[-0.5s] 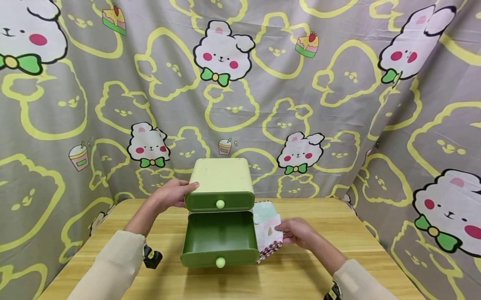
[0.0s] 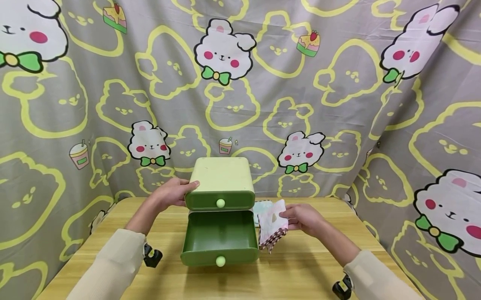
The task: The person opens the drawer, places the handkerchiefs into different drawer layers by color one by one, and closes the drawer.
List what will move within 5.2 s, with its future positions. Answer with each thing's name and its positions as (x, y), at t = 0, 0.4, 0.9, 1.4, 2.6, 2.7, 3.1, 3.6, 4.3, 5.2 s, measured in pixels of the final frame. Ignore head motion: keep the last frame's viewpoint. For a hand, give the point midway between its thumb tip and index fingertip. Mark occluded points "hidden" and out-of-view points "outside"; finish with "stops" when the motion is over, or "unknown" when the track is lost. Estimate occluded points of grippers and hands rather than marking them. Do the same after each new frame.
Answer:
white and pink handkerchief with checkered edge: (272, 224) (271, 216) (260, 217) (233, 221) (223, 235) (223, 235) (224, 237) (223, 230) stops
right hand: (278, 215) (277, 207) (266, 206) (240, 210) (232, 225) (233, 227) (236, 232) (236, 231) (231, 225) (235, 223)

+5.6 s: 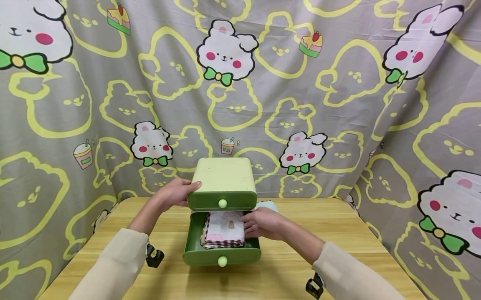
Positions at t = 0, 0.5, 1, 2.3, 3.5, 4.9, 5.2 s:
green drawer with round knob: (222, 254) (222, 254) (222, 254) (221, 251) (222, 223) (222, 218) (223, 218)
right hand: (242, 222) (234, 226) (225, 249) (219, 263) (220, 230) (219, 229) (221, 239)

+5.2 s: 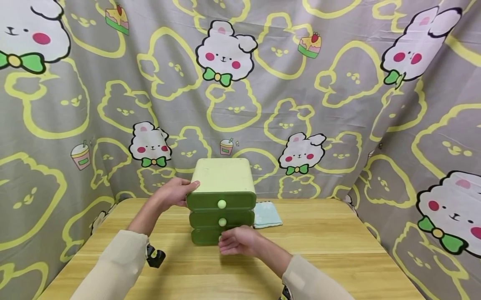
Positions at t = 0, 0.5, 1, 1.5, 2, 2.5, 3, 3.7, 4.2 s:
green drawer with round knob: (215, 237) (221, 237) (221, 237) (220, 238) (221, 247) (221, 260) (220, 268) stops
right hand: (220, 240) (220, 243) (220, 242) (219, 244) (220, 255) (218, 271) (218, 283) (218, 283) (219, 291)

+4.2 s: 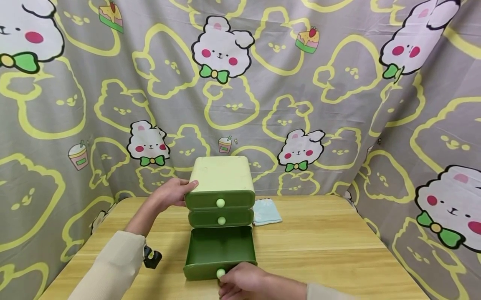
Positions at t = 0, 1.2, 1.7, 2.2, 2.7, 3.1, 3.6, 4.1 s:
right hand: (219, 289) (274, 204) (279, 199) (281, 203) (279, 207) (275, 210) (275, 215) (274, 214)

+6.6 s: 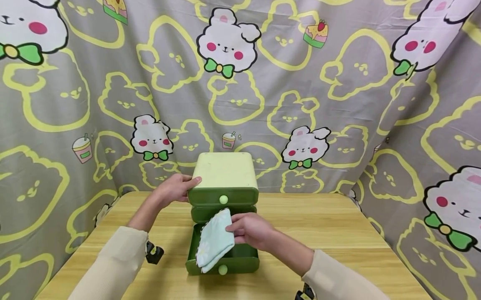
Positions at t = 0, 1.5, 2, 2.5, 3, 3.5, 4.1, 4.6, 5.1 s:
light blue handkerchief: (215, 241) (224, 242) stops
right hand: (222, 229) (235, 242) (234, 238) (237, 240) (242, 238) (231, 246) (219, 285) (218, 280) (220, 266)

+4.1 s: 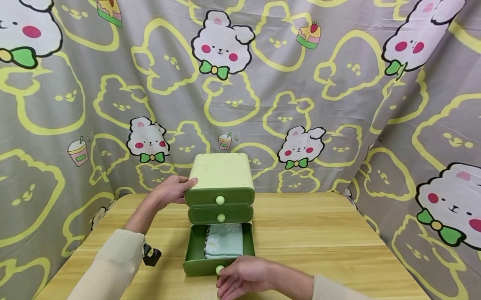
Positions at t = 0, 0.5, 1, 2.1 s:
green drawer with round knob: (219, 264) (219, 264) (219, 255) (221, 231)
right hand: (216, 284) (215, 280) (217, 266) (220, 238)

